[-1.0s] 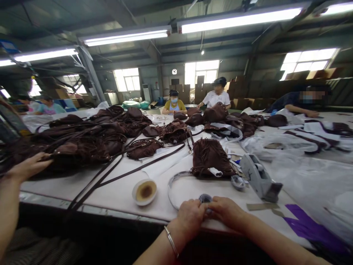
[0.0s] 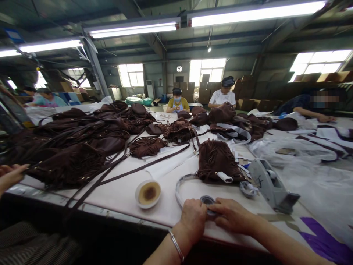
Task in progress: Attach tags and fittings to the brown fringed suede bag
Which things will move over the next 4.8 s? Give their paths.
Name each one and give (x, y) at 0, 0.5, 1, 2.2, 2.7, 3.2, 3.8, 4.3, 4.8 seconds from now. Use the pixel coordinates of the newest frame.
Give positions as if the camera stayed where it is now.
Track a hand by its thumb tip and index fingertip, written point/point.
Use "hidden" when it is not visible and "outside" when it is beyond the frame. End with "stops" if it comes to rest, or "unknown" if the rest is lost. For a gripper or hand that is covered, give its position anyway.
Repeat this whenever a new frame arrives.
coiled bag strap wrapped in white paper: (208, 204) (205, 204) (207, 205) (209, 202) (213, 202) (219, 201) (218, 193) (219, 195) (222, 203)
brown cardboard strip: (274, 217) (274, 217) (274, 217) (274, 217) (261, 212) (264, 214) (227, 200) (226, 203) (227, 208)
left hand: (205, 216)/(205, 214) (203, 216)/(203, 213) (204, 214)/(204, 213) (200, 207)/(207, 208) unknown
right hand: (216, 218)/(210, 214) (215, 216)/(210, 213) (218, 216)/(210, 214) (250, 212)/(244, 212) (278, 220)/(272, 217) (274, 218)/(274, 223) (233, 200)/(233, 209) (231, 202)/(231, 211) (233, 215)/(224, 204)

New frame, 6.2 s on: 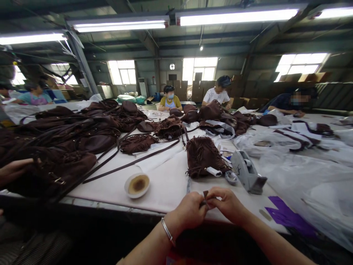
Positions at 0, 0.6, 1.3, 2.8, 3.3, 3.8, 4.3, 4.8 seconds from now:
coiled bag strap wrapped in white paper: (206, 202) (212, 211) (212, 210) (212, 204) (215, 203) (217, 202) (212, 199) (215, 197)
left hand: (207, 207)/(206, 211) (212, 213)/(205, 220) (213, 214)/(208, 217) (213, 207)/(205, 216) unknown
right hand: (209, 200)/(207, 204) (212, 201)/(213, 206) (214, 209)/(214, 212) (240, 190)/(237, 188) unknown

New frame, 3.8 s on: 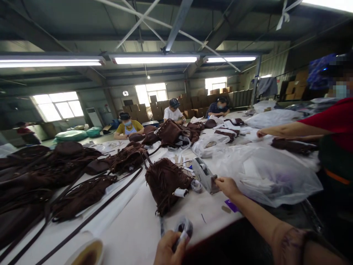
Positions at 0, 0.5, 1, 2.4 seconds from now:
coiled bag strap wrapped in white paper: (184, 230) (179, 229) (181, 225) (179, 223)
left hand: (186, 235)/(186, 244) (183, 236)/(185, 237) (184, 237)/(185, 241) (183, 238)/(181, 238)
right hand: (217, 182)/(216, 188) (214, 201)/(212, 202) (185, 232)/(192, 244) (185, 236)/(191, 244)

